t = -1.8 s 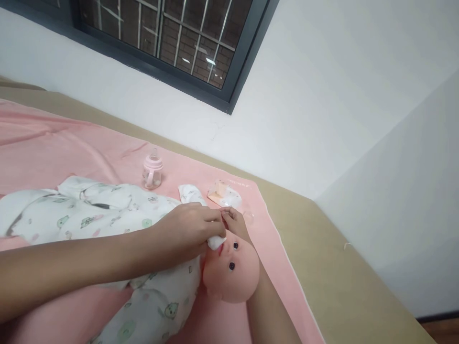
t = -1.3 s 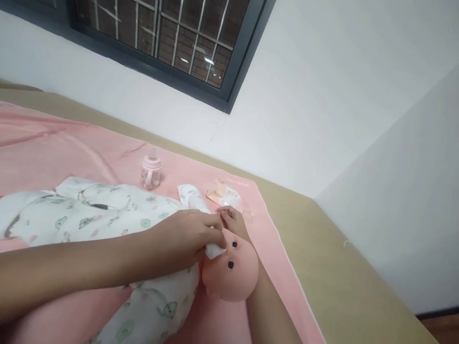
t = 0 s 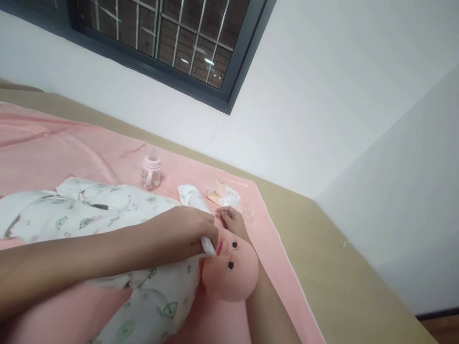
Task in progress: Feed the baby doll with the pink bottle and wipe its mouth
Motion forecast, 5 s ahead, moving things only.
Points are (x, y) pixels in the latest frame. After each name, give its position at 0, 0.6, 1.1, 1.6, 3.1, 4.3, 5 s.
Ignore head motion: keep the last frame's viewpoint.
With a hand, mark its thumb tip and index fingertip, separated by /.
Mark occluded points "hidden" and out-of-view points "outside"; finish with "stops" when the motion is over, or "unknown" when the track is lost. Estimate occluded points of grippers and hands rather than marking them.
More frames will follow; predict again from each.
white folded wipe: (208, 247) (209, 240) (212, 237) (214, 238) (201, 206) (223, 184) (223, 184)
left hand: (200, 242)/(206, 257) (201, 234)/(206, 245) (202, 233)/(209, 242) (203, 229)/(216, 238) (206, 195)/(215, 185) (148, 139)/(148, 139) (145, 174)/(156, 160)

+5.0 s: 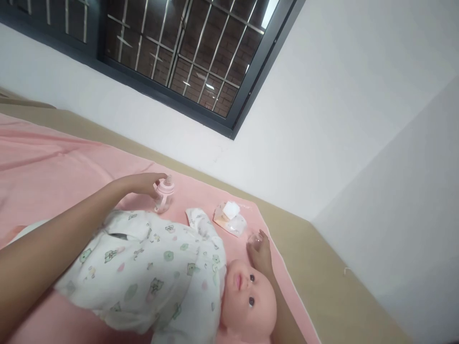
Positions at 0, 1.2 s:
pink baby bottle: (164, 194) (209, 212)
clear bottle cap: (255, 239) (277, 219)
left hand: (160, 199)/(168, 183) (208, 224)/(225, 202)
right hand: (250, 243)/(260, 230) (267, 224)/(282, 203)

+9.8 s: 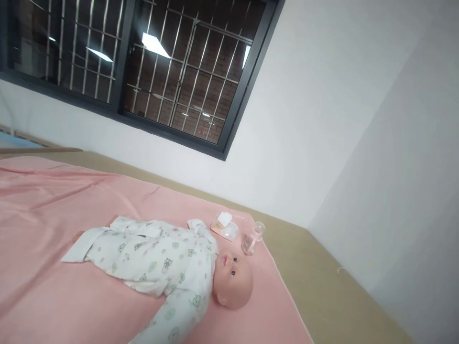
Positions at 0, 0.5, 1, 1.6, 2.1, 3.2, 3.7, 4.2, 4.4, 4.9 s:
pink baby bottle: (251, 242) (251, 242) (251, 242) (248, 243) (249, 239) (196, 234) (171, 201) (162, 206) (159, 208) (157, 206)
clear bottle cap: (258, 229) (258, 229) (258, 229) (256, 229) (260, 229) (213, 228) (261, 221) (249, 245) stops

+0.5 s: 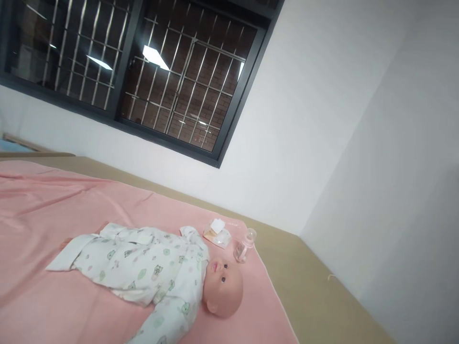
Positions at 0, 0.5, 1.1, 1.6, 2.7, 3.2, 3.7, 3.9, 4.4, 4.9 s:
pink baby bottle: (243, 248) (243, 248) (240, 249) (242, 245) (189, 239) (165, 207) (156, 212) (153, 214) (151, 212) hidden
clear bottle cap: (250, 236) (250, 236) (249, 236) (252, 235) (205, 233) (253, 227) (242, 252) stops

